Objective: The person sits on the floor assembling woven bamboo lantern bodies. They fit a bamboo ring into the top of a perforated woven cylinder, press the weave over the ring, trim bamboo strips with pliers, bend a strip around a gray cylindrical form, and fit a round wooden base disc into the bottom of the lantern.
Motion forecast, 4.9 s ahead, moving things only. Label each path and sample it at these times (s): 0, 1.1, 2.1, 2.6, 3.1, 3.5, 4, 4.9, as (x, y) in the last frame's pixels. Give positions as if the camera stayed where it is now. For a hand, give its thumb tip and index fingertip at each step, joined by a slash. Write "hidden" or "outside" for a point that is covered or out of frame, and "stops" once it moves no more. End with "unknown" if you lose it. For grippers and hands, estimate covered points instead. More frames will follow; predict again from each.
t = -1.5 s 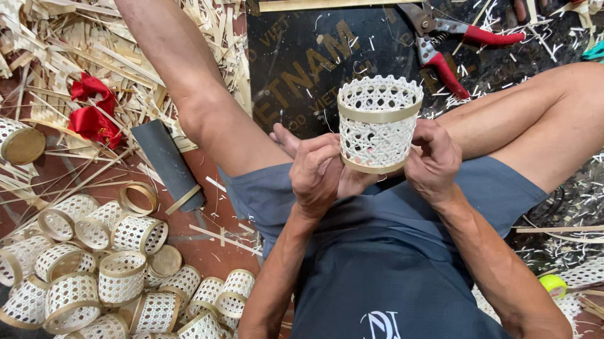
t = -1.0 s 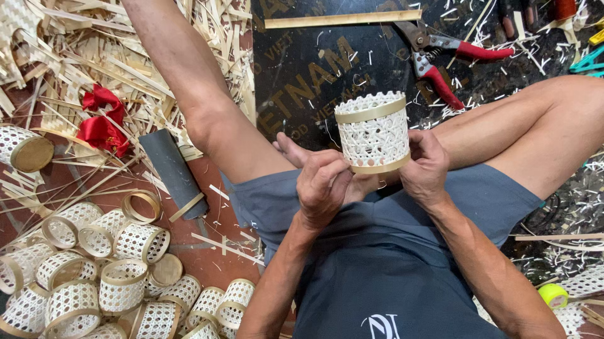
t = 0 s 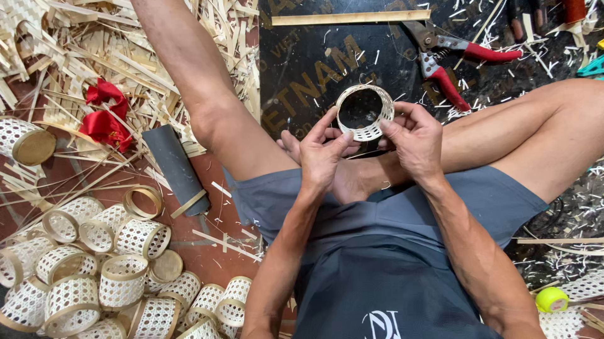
flat bamboo strip: (350, 18) (349, 18) (286, 114) (287, 85) (348, 81) (431, 82) (463, 163) (578, 296)
narrow gray pipe: hidden hidden hidden hidden (212, 189) (229, 147) (310, 120) (363, 176)
left hand: (349, 135)/(337, 109) (313, 120)/(312, 112) (233, 100)/(228, 95) (287, 75)/(276, 63) (296, 121)/(287, 96) (242, 147)/(221, 143) (314, 156)/(319, 101) (325, 165)/(381, 175)
right hand: (385, 122)/(389, 109) (410, 15)/(413, 6) (456, 57)/(458, 40) outside (399, 54)/(378, 57) (462, 61)/(440, 77) (520, 136)/(477, 131) (547, 267)/(541, 230)

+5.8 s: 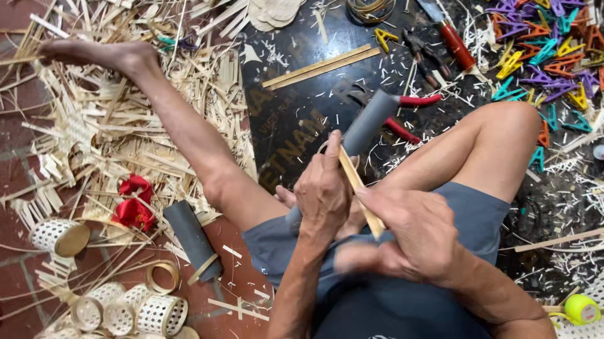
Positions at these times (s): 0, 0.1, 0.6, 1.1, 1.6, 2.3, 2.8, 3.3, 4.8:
flat bamboo strip: (357, 185) (365, 180) (382, 224) (348, 169) (363, 183) hidden hidden (265, 252) (294, 181)
narrow gray pipe: (347, 153) (342, 151) (366, 209) (350, 157) (366, 174) (355, 270) (325, 254) (242, 241) (182, 220)
dark brown-handled pliers: (425, 55) (425, 55) (425, 55) (425, 55) (425, 55) (425, 55) (425, 55) (425, 55) (415, 69)
left hand: (348, 161)/(332, 130) (345, 161)/(327, 128) (345, 207)/(389, 215) (349, 185)/(342, 153) (352, 197)/(354, 171) (343, 234)/(366, 222) (295, 210)/(305, 181) (233, 256)/(249, 234) (295, 183)/(299, 171)
right hand: (373, 221)/(376, 198) (387, 195)/(396, 186) (431, 167)/(418, 167) (378, 176)/(368, 168) (380, 187)/(394, 183) (340, 302)/(340, 271) (313, 274)/(307, 245) (284, 258)/(273, 233) (391, 95)/(390, 86)

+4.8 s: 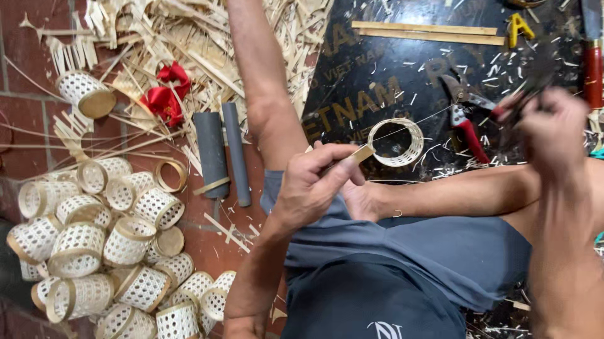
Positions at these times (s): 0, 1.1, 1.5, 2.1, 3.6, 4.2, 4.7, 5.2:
flat bamboo strip: (351, 159) (337, 183) (331, 183) (361, 191) (341, 174) (329, 174) (328, 176) (326, 182)
dark brown-handled pliers: (533, 89) (396, 218) (392, 211) (457, 187) (408, 197) (401, 192) (400, 192) (390, 195)
left hand: (352, 162)/(361, 150) (368, 202)/(369, 193) (374, 192)/(369, 185) (240, 160)/(258, 166) (378, 190)/(380, 180) (368, 178)/(370, 171) (365, 179)/(365, 172) (355, 184)/(354, 169)
right hand: (501, 111)/(505, 100) (404, 238)/(391, 237) (391, 229)/(392, 225) (434, 207)/(431, 193) (404, 212)/(415, 206) (395, 203)/(411, 195) (395, 208)/(401, 189) (400, 213)/(399, 194)

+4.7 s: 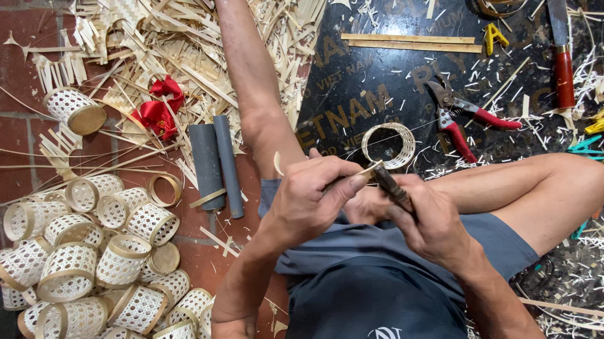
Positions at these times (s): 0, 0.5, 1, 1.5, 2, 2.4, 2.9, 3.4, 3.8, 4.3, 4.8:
flat bamboo strip: (326, 179) (324, 185) (336, 198) (373, 213) (398, 198) (420, 219) (414, 233) (417, 257) (438, 272) (452, 286) (471, 304)
thin split bamboo strip: hidden hidden hidden hidden hidden hidden hidden hidden (473, 281) (506, 322) (536, 326)
dark brown-handled pliers: (394, 190) (384, 195) (504, 87) (507, 91) stops
red-handled knife: (562, 53) (562, 53) (562, 53) (576, 60) (591, 157) (493, 275) (473, 283) (448, 283) (449, 267) (455, 275) (438, 249)
left hand: (361, 180)/(360, 173) (352, 185)/(350, 171) (345, 205)/(342, 185) (372, 225)/(386, 203) (393, 205)/(413, 187) (412, 227)/(434, 209) (404, 243)/(422, 229) (409, 262)/(427, 244) (407, 238)/(418, 227) (394, 214)/(410, 208) (395, 213)/(414, 207)
right hand: (389, 209)/(394, 190) (395, 213)/(392, 195) (490, 97)/(511, 98) (544, 60)/(565, 48) (551, 149)/(544, 136) (486, 279)/(435, 228) (459, 279)/(437, 226) (451, 298)/(427, 251) (445, 283)/(424, 226) (452, 287)/(426, 242) (435, 265)/(421, 208)

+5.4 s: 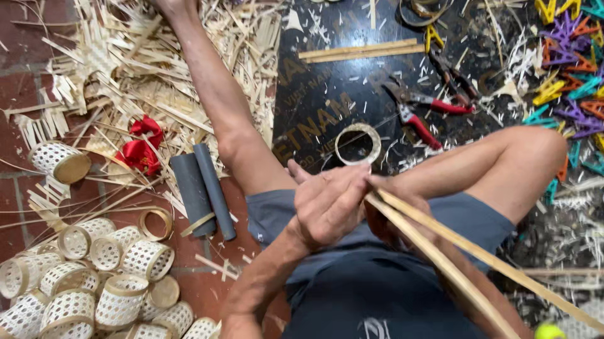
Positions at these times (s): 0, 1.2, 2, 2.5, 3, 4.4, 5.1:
flat bamboo strip: (439, 262) (291, 67) (292, 120) (226, 153) (330, 192) (371, 166) (386, 181)
thin split bamboo strip: (486, 257) (302, 70) stops
red-handled knife: (382, 212) (482, 40) (484, 96) stops
left hand: (353, 181)/(358, 170) (306, 61)/(303, 68) (332, 136)/(333, 113) (218, 160)/(221, 150) (290, 173)/(298, 169) (299, 181)/(303, 169) (353, 242)/(347, 232)
right hand: (395, 222)/(378, 178) (467, 44)/(483, 20) (364, 139)/(365, 136) (337, 140)/(335, 124) (299, 146)/(292, 141) (381, 122)/(377, 106) (400, 144)/(393, 139)

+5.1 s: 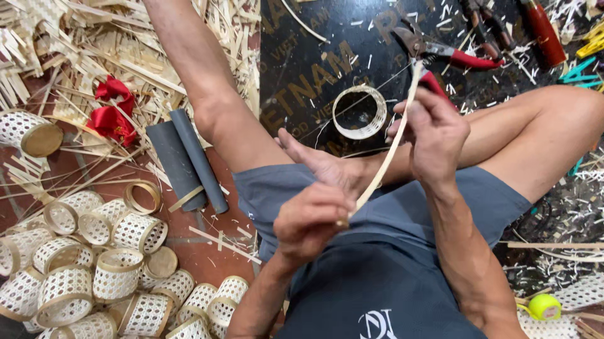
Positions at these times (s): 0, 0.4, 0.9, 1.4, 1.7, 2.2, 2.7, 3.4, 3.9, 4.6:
flat bamboo strip: (393, 151) (411, 169) (508, 141) (453, 150) (423, 148) (382, 123) (363, 98) (358, 99) (354, 102) (354, 107)
left hand: (351, 224)/(344, 215) (391, 243)/(386, 228) (343, 115)/(340, 111) (370, 107)/(388, 94) (307, 144)/(326, 127) (346, 175)/(357, 169) (351, 164)/(357, 144) (345, 148)/(355, 143) (340, 150)/(352, 144) (337, 152)/(340, 151)
right hand: (412, 104)/(403, 97) (403, 220)/(402, 213) outside/(579, 210) (576, 167)/(553, 166) (538, 131)/(513, 136) (418, 189)/(415, 172) (395, 170)/(386, 157) (385, 164)/(381, 157) (382, 162)/(380, 155) (380, 171)/(379, 163)

